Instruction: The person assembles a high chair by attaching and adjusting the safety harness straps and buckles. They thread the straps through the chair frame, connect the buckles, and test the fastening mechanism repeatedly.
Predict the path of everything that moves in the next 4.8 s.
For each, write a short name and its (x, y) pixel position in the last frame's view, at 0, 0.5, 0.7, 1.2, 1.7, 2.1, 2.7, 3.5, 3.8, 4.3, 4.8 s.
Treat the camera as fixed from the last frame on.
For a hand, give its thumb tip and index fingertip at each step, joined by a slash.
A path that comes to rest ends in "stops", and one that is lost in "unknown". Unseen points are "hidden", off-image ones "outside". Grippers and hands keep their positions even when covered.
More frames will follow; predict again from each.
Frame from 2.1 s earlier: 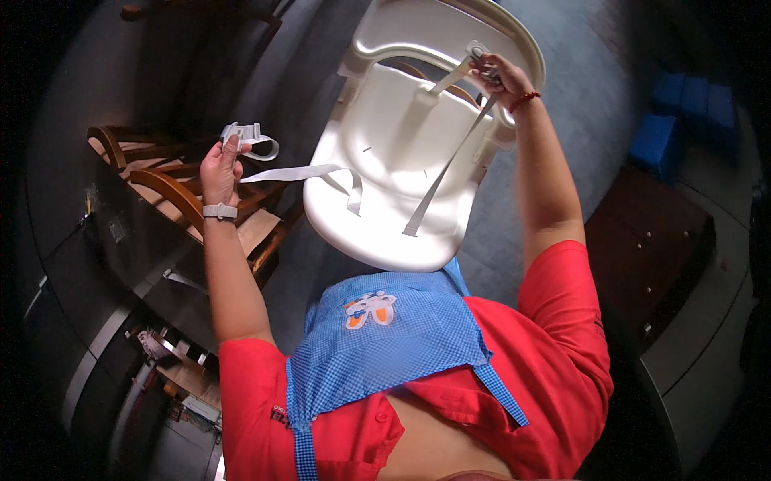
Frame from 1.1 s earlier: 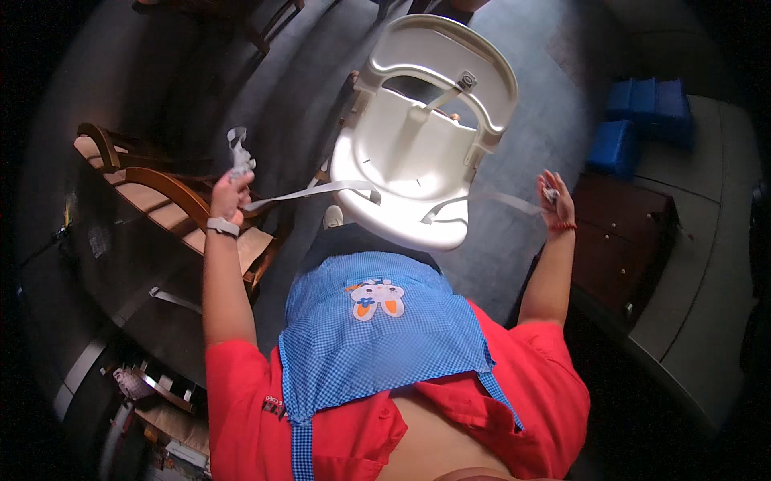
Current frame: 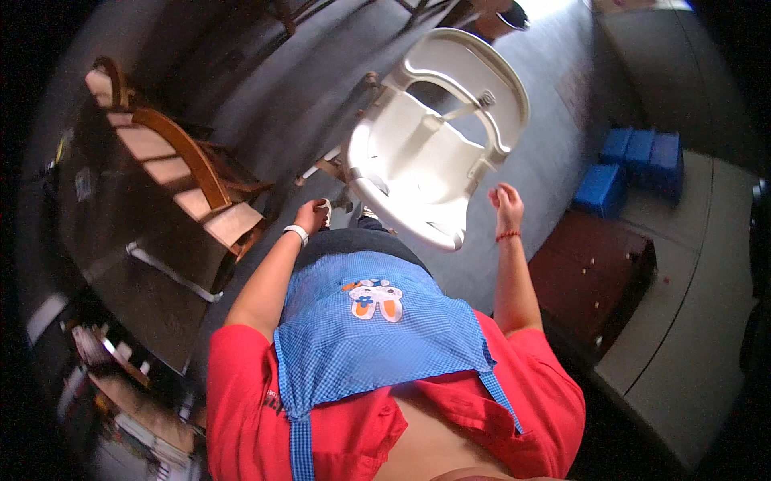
short gray strap with round buckle: (478, 103) (443, 113) (420, 127) hidden hidden hidden hidden hidden hidden hidden hidden
long gray strap with end clips: (172, 274) (172, 274) (172, 274) (172, 274) (170, 295) (203, 360) (181, 430) (193, 466) (183, 464) (169, 454) (157, 465)
left hand: (324, 210)/(324, 203) (288, 281)/(284, 277) (263, 284)/(262, 282) (228, 291)/(219, 293) (223, 294)/(229, 293) (243, 361)/(244, 357) (251, 401)/(251, 397) (243, 441)/(243, 438) (230, 451)/(229, 447) (177, 436)/(175, 431) (167, 457)/(166, 454)
right hand: (497, 188)/(495, 183) (437, 109)/(431, 113) (418, 123)/(416, 128) (448, 103)/(452, 101) (354, 148)/(346, 137) (181, 302)/(187, 308) (149, 412)/(152, 408) (163, 451)/(165, 448) (150, 440)/(153, 435) (176, 435)/(173, 439) (148, 411)/(146, 410)

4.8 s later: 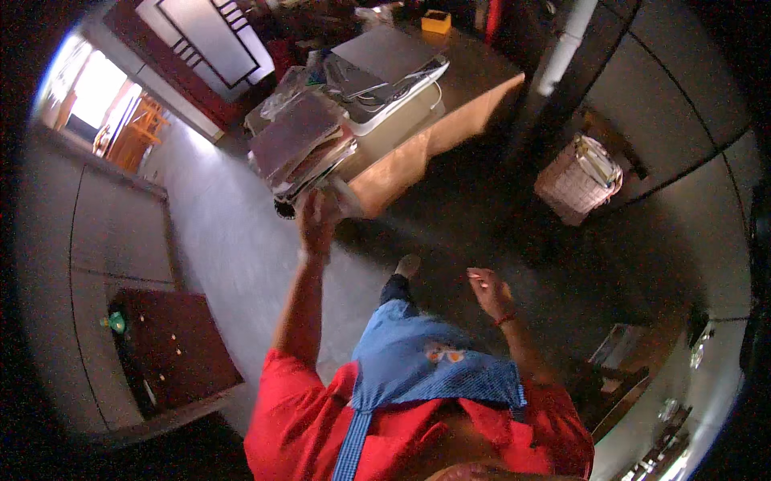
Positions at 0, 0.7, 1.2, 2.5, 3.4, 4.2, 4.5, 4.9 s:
left hand: (322, 192)/(326, 187) (347, 70)/(345, 67) (451, 232)/(458, 229) outside outside outside outside outside
right hand: (471, 280)/(471, 268) (441, 372)/(443, 370) (364, 430)/(364, 429) outside outside outside outside outside

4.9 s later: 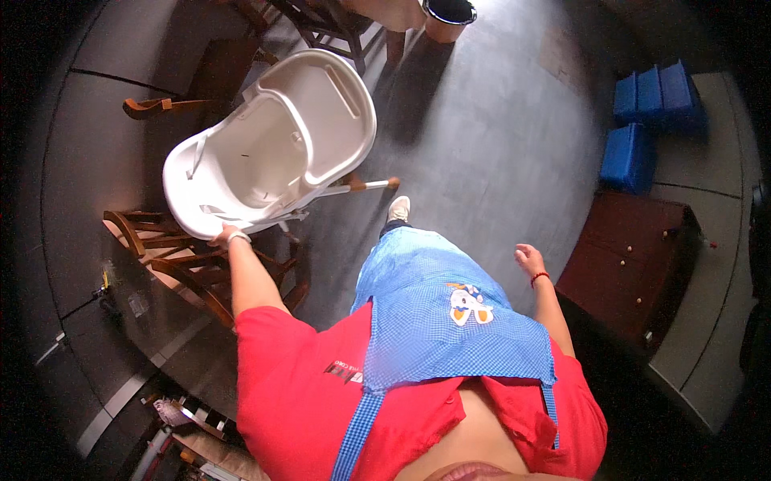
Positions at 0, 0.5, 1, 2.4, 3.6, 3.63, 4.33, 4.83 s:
white high chair: (271, 150) (269, 142) (265, 158) hidden (306, 156) stops
left hand: (221, 220)/(210, 243) (403, 128)/(377, 104) (358, 182)/(353, 160) outside outside outside unknown
right hand: (517, 253)/(516, 246) (532, 224)/(530, 217) (562, 196)/(560, 192) (623, 94)/(621, 95) outside outside outside unknown

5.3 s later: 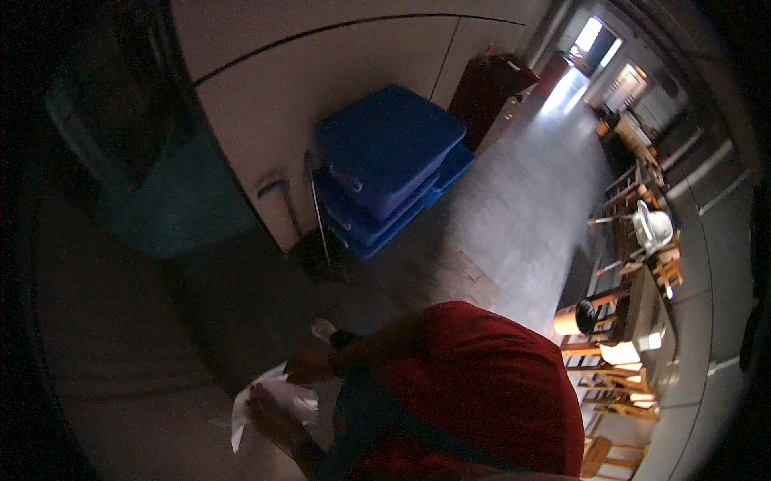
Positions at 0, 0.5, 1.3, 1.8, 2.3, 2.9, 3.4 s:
clear plastic bag: (277, 403) (168, 313) (128, 201) (121, 168) (132, 156) (148, 90) (182, 91)
left hand: (266, 409)/(267, 397) (166, 315)/(172, 309) (143, 220)/(148, 222) (142, 194)/(143, 200) (136, 196)/(129, 200) (170, 115)/(160, 113) (164, 132)/(162, 133)
right hand: (294, 386)/(283, 378) (197, 299)/(194, 299) (164, 223)/(167, 221) (136, 186)/(142, 193) (177, 130)/(177, 134) (160, 103)/(162, 106) (213, 107)/(211, 102)

